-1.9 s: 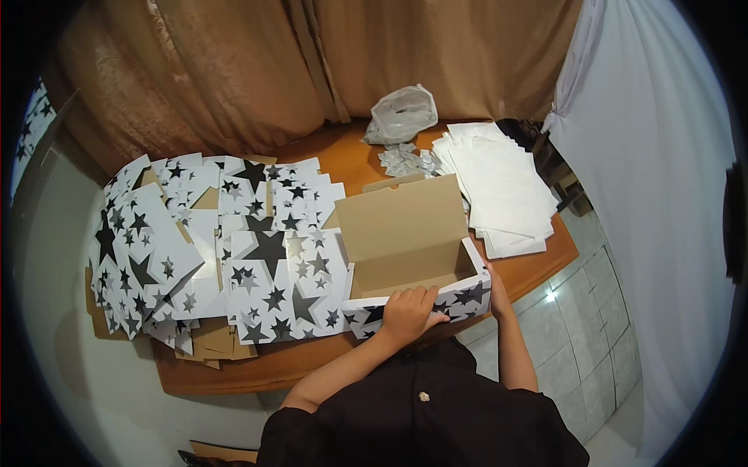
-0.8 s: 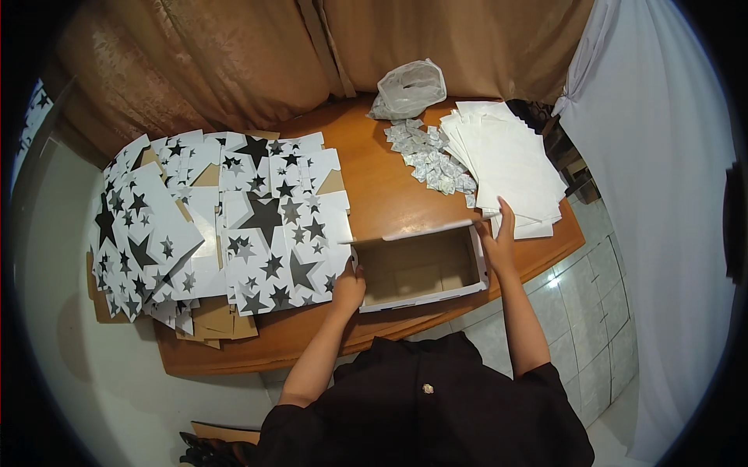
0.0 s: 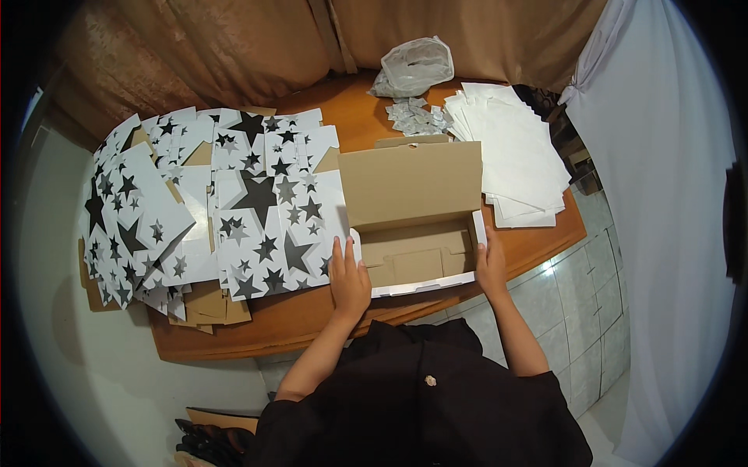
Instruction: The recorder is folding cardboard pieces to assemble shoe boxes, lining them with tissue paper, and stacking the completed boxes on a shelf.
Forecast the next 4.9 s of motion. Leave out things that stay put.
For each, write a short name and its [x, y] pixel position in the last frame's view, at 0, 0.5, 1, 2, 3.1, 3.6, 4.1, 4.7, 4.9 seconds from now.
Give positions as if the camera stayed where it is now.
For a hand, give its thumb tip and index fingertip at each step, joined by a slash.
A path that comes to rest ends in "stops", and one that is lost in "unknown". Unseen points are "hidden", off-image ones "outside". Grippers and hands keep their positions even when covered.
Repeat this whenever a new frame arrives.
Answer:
star-patterned cardboard shoe box: [414, 231] [416, 230] [418, 222] [406, 213] [420, 178] [420, 178] [420, 178] [423, 200] [425, 204]
white tissue paper sheet: [518, 152] [518, 152] [518, 152] [518, 152] [511, 160] [439, 236] [432, 241] [428, 234] [423, 234]
left hand: [357, 266]/[346, 242] [387, 304]/[388, 294] [410, 281]/[421, 260] [459, 242]/[464, 234] [485, 147]/[476, 145] [401, 228]/[398, 223] [393, 234]/[379, 226] [441, 253]/[446, 239] [436, 245]/[442, 229]
right hand: [480, 247]/[482, 245] [458, 288]/[459, 283] [469, 283]/[466, 271] [513, 209]/[515, 193] [526, 237]/[524, 227] [485, 218]/[487, 202] [465, 214]/[465, 182] [436, 174]/[435, 165] [437, 177]/[437, 169]

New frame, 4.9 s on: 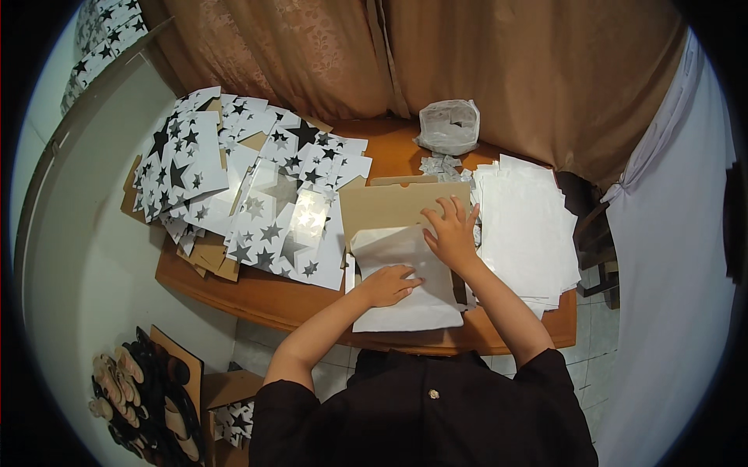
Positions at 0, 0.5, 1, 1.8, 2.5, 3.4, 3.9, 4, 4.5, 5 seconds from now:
star-patterned cardboard shoe box: [404, 248] [409, 248] [389, 261] [391, 264] [392, 263] [389, 265] [394, 262] [392, 259] stops
white tissue paper sheet: [404, 278] [412, 276] [389, 284] [391, 286] [384, 284] [381, 283] [385, 280] [384, 280] [383, 275] [385, 271]
small silica gel packet: hidden hidden hidden hidden [476, 277] [405, 279] [387, 298] [387, 298] [387, 298] [401, 268]
left hand: [410, 291]/[423, 280] [407, 295]/[410, 288] [363, 316]/[364, 314] [376, 299]/[374, 297] [374, 266]/[377, 250] [374, 290]/[372, 288] [374, 265]/[372, 261] [373, 269]/[372, 266] [373, 263]/[373, 260] [381, 287]/[382, 288]
right hand: [428, 229]/[429, 222] [456, 254]/[465, 232] [453, 287]/[452, 280] [467, 270]/[468, 272] [481, 280]/[484, 279] [415, 278]/[413, 275] [401, 290]/[398, 269] [404, 297]/[400, 278] [407, 287]/[408, 269] [420, 274]/[418, 264]

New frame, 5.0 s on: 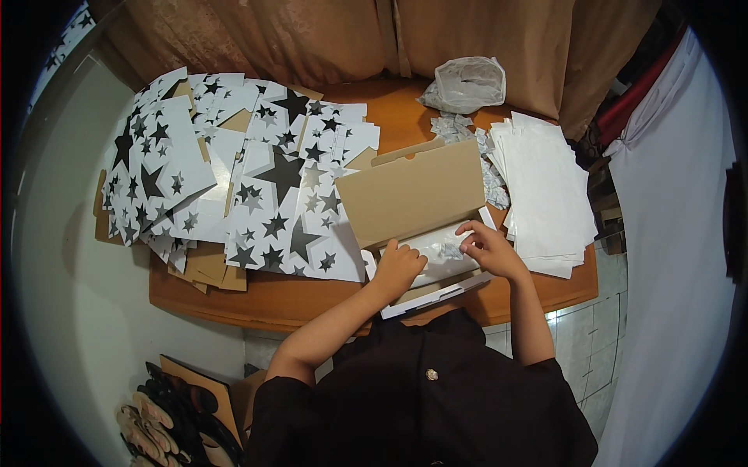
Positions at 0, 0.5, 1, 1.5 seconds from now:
star-patterned cardboard shoe box: [421, 231] [421, 231] [422, 231] [441, 244]
small silica gel packet: [450, 248] [447, 255] [440, 263] [440, 263]
left hand: [416, 267]/[417, 268] [415, 288]/[412, 269] [361, 211]/[327, 196] [347, 228]/[378, 215]
right hand: [463, 249]/[459, 238] [455, 250]/[453, 249] [452, 244]/[456, 233] [519, 208]/[522, 189]

